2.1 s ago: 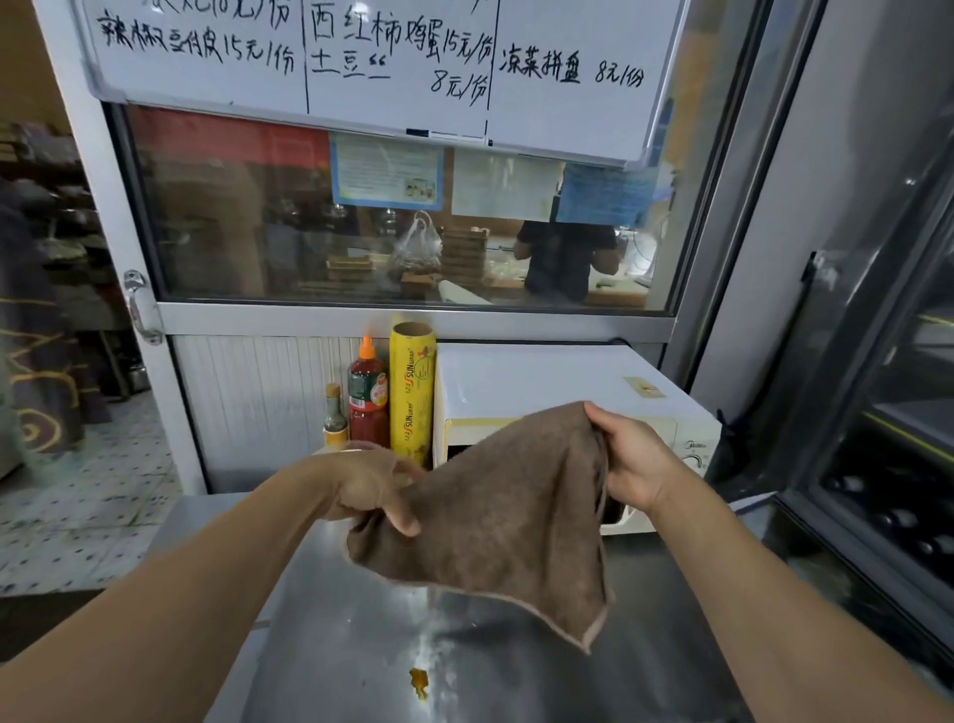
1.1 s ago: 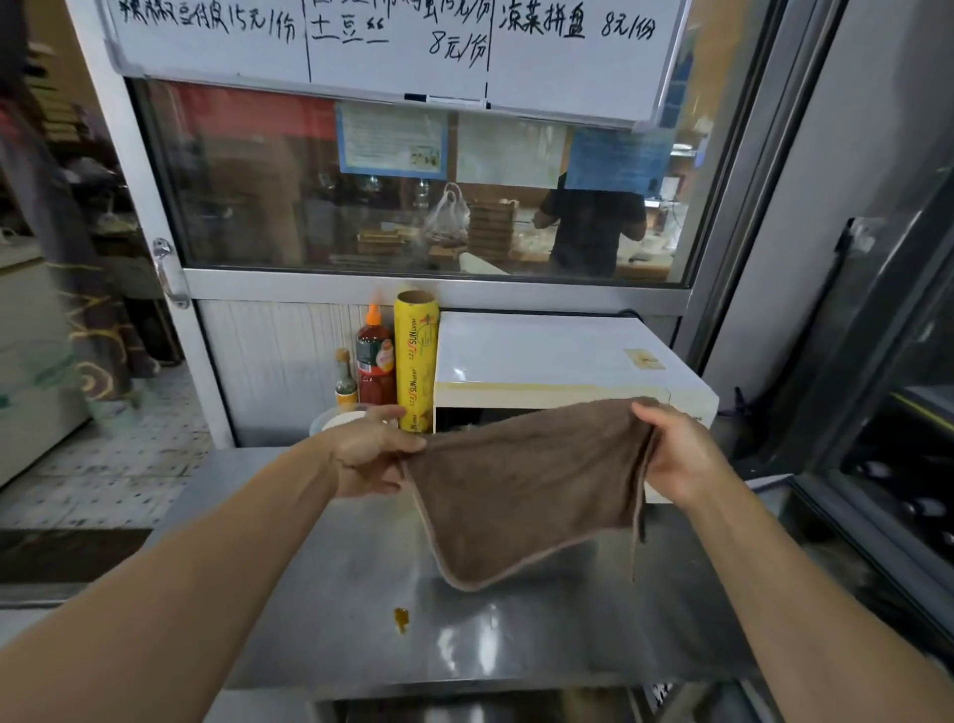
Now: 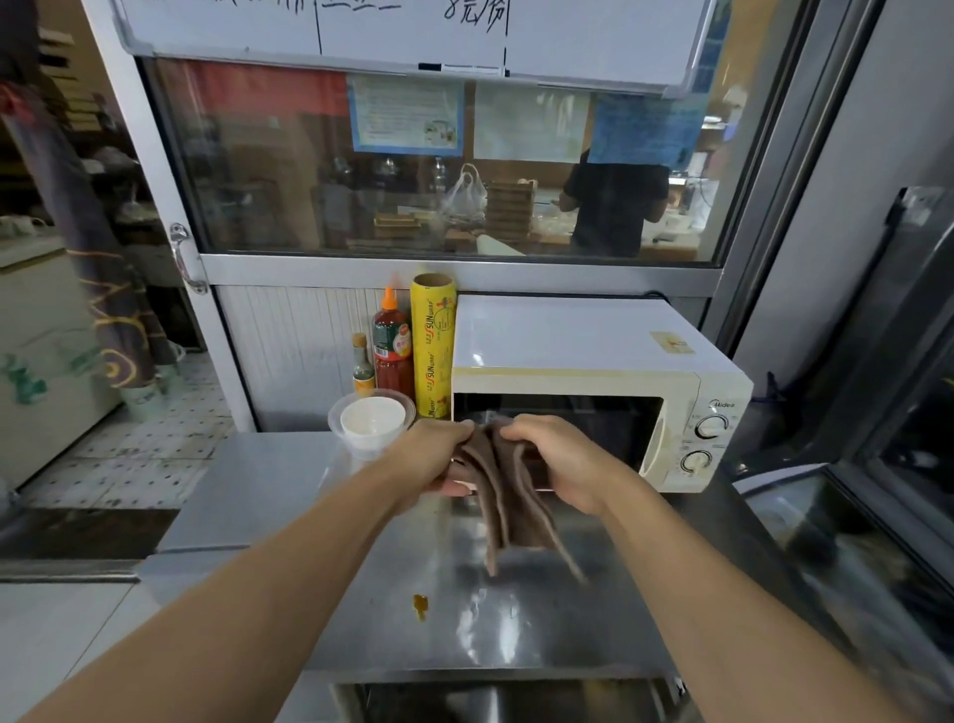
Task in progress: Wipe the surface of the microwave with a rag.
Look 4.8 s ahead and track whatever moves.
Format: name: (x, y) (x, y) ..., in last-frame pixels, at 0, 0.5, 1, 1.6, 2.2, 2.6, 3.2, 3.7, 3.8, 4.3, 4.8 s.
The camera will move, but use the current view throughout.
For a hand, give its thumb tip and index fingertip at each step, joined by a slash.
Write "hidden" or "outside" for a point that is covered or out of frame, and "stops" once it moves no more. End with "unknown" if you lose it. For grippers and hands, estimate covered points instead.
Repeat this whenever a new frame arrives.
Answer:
brown cloth rag: (507, 492) (495, 492) (475, 408) (542, 425) (538, 440) (483, 442) (486, 454) (478, 470) (478, 470) (487, 472) (510, 472)
left hand: (471, 421)/(486, 447) (436, 432)/(454, 434) (434, 398)/(455, 354) (442, 401)/(464, 365) (447, 405)/(464, 366) (449, 406)/(464, 364) (450, 409)/(463, 363) (467, 410)/(467, 366) stops
right hand: (499, 435)/(506, 441) (498, 470)/(504, 450) (462, 433)/(461, 406) (550, 416)/(559, 399) (542, 434)/(551, 413) (475, 452)/(469, 437) (487, 461)/(484, 451) (462, 490)/(463, 472) (469, 489)/(465, 475) (479, 498)/(471, 484) (494, 486)/(494, 484)

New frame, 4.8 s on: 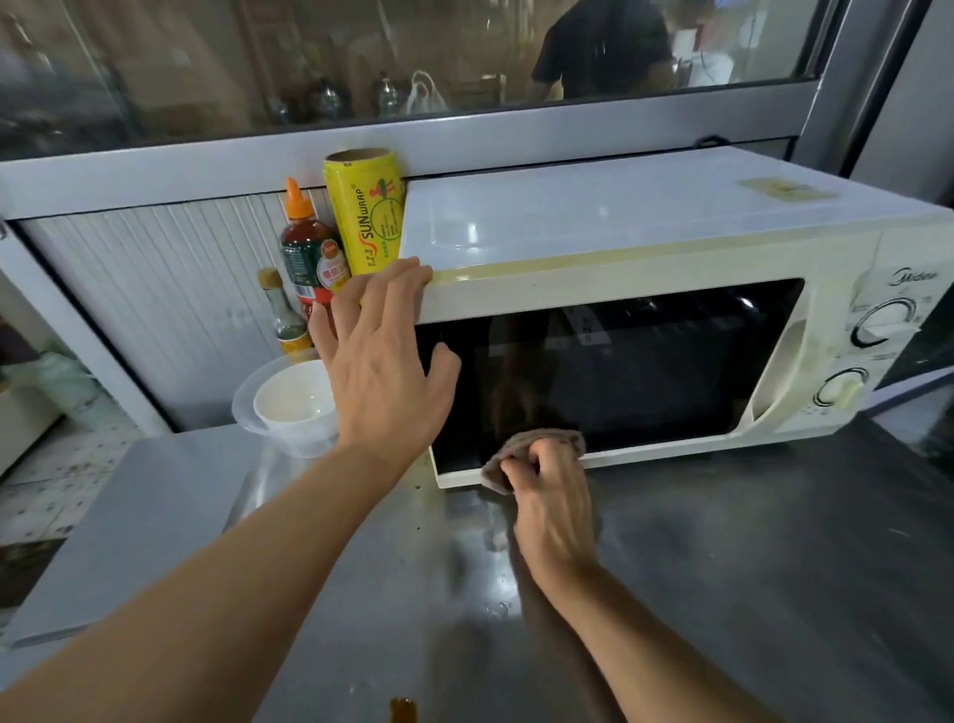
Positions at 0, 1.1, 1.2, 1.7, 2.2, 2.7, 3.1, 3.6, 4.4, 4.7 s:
brown cloth rag: (529, 452) (619, 440) (614, 438) (591, 420) (583, 419) (581, 390) (599, 353) (568, 345) (733, 325) (718, 357)
left hand: (438, 346)/(425, 269) (522, 343)/(536, 273) (523, 343)/(540, 272) (524, 342)/(539, 268) (544, 341)/(542, 267) (544, 340)/(544, 265) (523, 331)/(540, 263) (529, 311)/(544, 263) (531, 325)/(542, 262) (527, 327)/(540, 265)
right hand: (506, 478)/(506, 475) (602, 471)/(604, 455) (597, 476)/(591, 454) (584, 429)/(574, 416) (571, 419)/(574, 406) (583, 376)/(580, 366) (578, 353)/(588, 337) (554, 363)/(542, 331) (749, 345)/(796, 292) (721, 385)/(775, 337)

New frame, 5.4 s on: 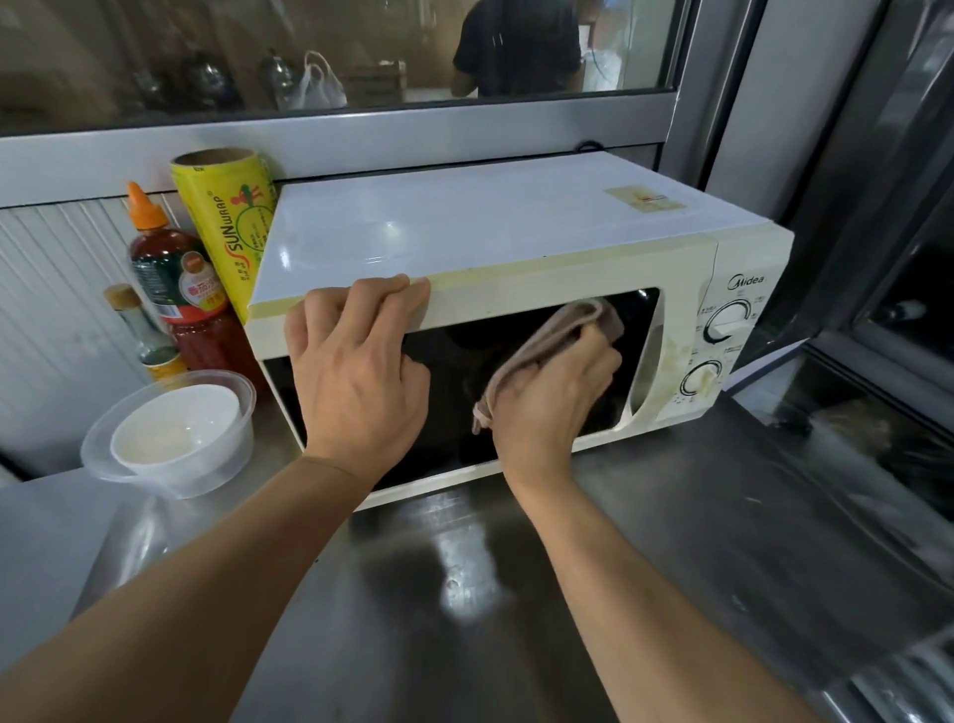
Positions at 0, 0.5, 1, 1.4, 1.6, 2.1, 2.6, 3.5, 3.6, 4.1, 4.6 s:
brown cloth rag: (549, 343) (518, 403) (505, 455) (566, 459) (538, 458) (411, 537) (340, 589) outside (22, 722) (8, 513) (9, 431)
left hand: (395, 356)/(410, 287) (392, 359)/(406, 288) (390, 362)/(412, 288) (388, 362)/(410, 288) (386, 365)/(409, 287) (364, 375)/(404, 287) (126, 575)/(176, 426) outside outside outside outside
right hand: (547, 378)/(584, 328) (508, 426)/(552, 393) (515, 458)/(566, 437) (570, 463)/(618, 429) (541, 463)/(593, 433) (428, 514)/(421, 470) (354, 569)/(346, 482) (66, 705)/(49, 588) (24, 687)/(1, 578) (3, 481)/(3, 400) (5, 412)/(54, 338)

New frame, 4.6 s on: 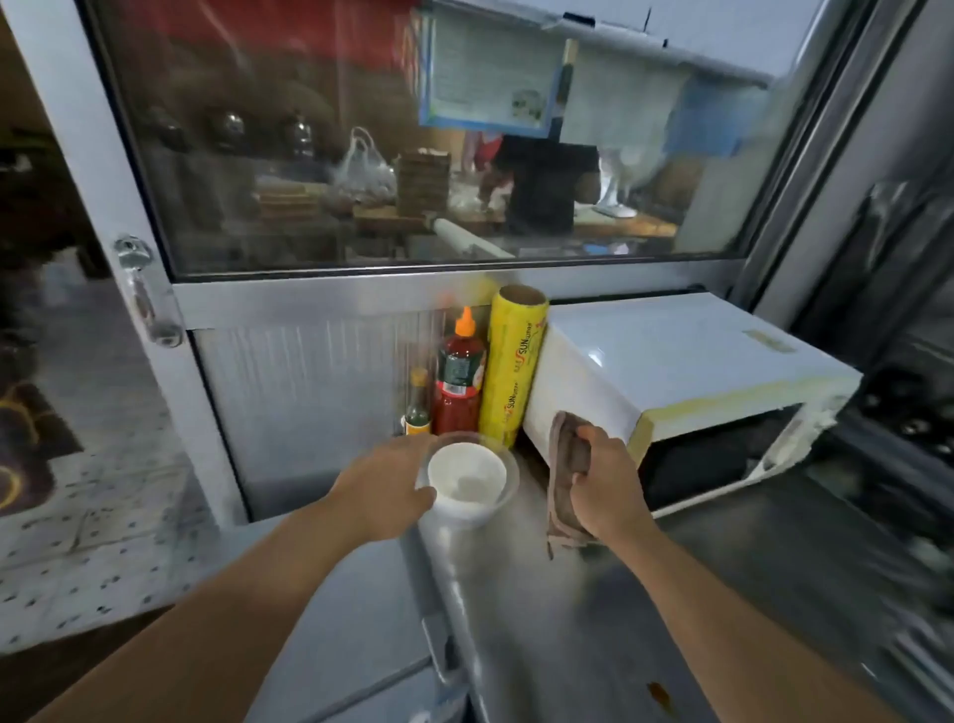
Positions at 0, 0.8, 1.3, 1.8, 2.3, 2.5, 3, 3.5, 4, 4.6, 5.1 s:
brown cloth rag: (566, 480) (620, 354) (618, 392) (584, 356) (576, 374) (577, 397) (560, 406) (563, 419) (567, 408) (582, 429) (591, 414)
left hand: (435, 484)/(448, 433) (506, 388)/(519, 352) (504, 363)/(523, 333) (502, 361)/(520, 334) (493, 375)/(512, 351) (499, 379)/(519, 355) (490, 409)/(510, 390) (497, 377)/(523, 347) (514, 340)/(541, 317) (542, 334)/(574, 321) (535, 339)/(570, 326)
right hand: (585, 470)/(574, 428) (632, 398)/(627, 350) (590, 434)/(589, 368) (555, 387)/(543, 342) (547, 404)/(534, 358) (550, 419)/(537, 381) (536, 430)/(522, 392) (538, 440)/(527, 405) (537, 432)/(525, 395) (559, 459)/(547, 411) (568, 448)/(562, 394)

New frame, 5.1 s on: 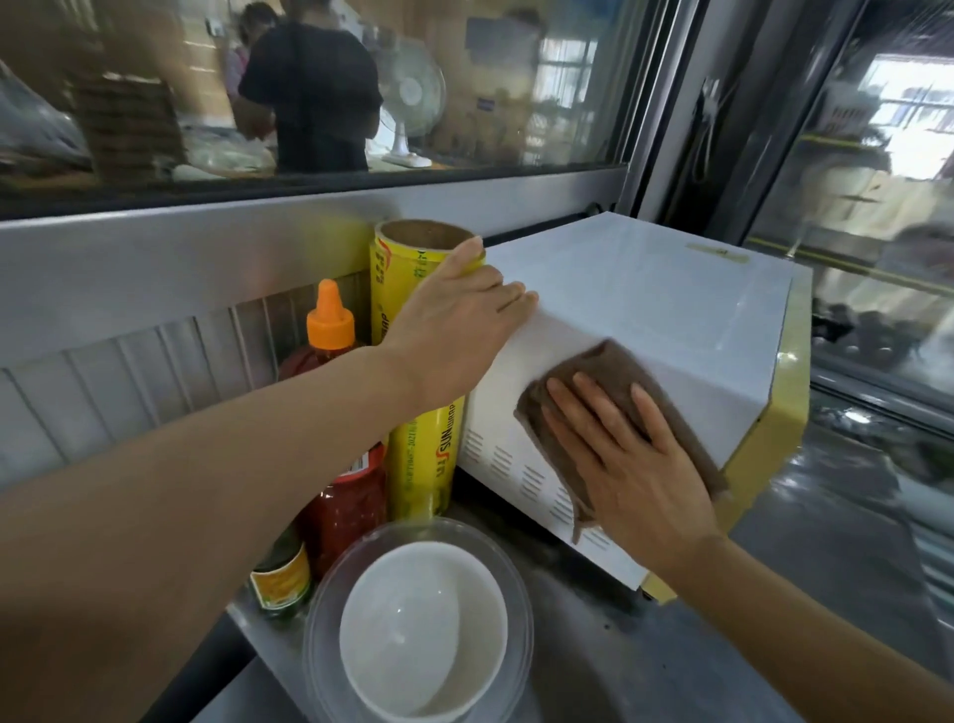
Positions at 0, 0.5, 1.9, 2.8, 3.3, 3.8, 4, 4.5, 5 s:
brown cloth rag: (608, 425) (631, 426) (678, 555) (648, 434) (598, 492) (571, 495) (569, 430) (559, 439) (535, 408)
left hand: (492, 319)/(535, 280) (482, 323)/(535, 282) (484, 338)/(524, 286) (479, 331)/(521, 284) (489, 321)/(539, 275) (482, 324)/(526, 285) (487, 319)/(532, 280) (491, 311)/(531, 280) (475, 310)/(532, 285)
right hand: (582, 492)/(547, 405) (614, 459)/(588, 390) (677, 593)/(636, 522) (624, 462)/(606, 386) (586, 542)/(553, 464) (553, 537)/(519, 475) (560, 467)/(542, 387) (546, 472)/(518, 405) (507, 444)/(484, 376)

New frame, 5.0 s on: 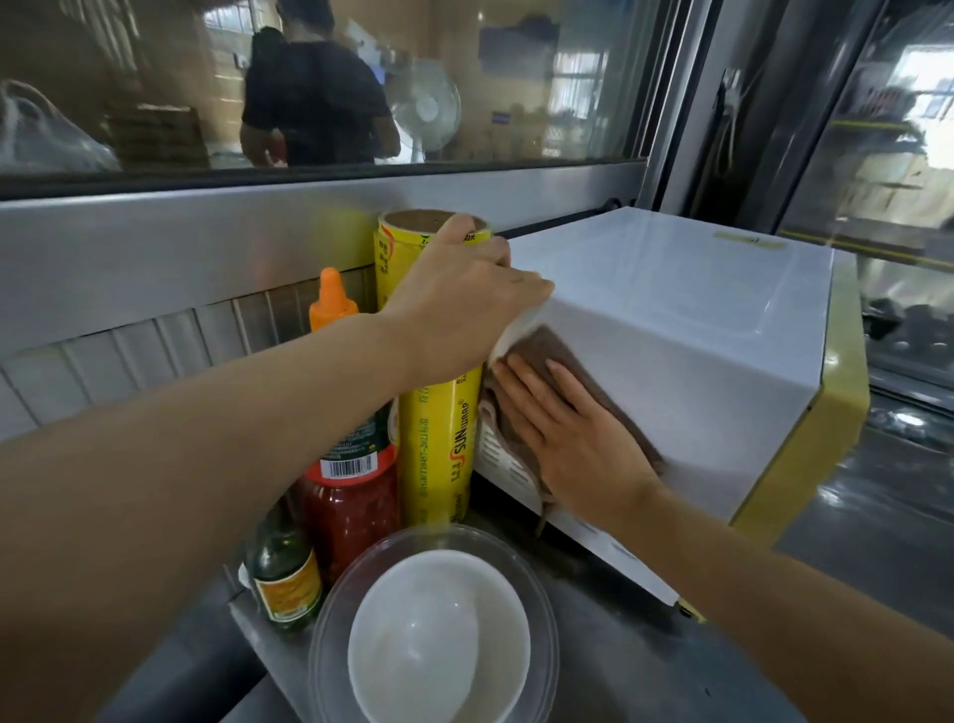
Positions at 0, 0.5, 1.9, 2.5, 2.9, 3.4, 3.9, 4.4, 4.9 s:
brown cloth rag: (555, 405) (541, 470) (717, 514) (706, 589) (608, 551) (577, 620) outside outside outside
left hand: (487, 300)/(548, 272) (486, 299)/(545, 276) (540, 332)/(588, 263) (563, 383)/(643, 293) (533, 430)/(602, 335) (529, 480)/(592, 422) (641, 631)/(696, 577) outside/(867, 691) (916, 686)/(950, 634)
right hand: (526, 445)/(499, 372) (515, 522)/(474, 460) (707, 575)/(654, 496) (701, 669)/(660, 610) (610, 658)/(579, 579) (574, 644)/(557, 564) outside/(736, 705) outside outside

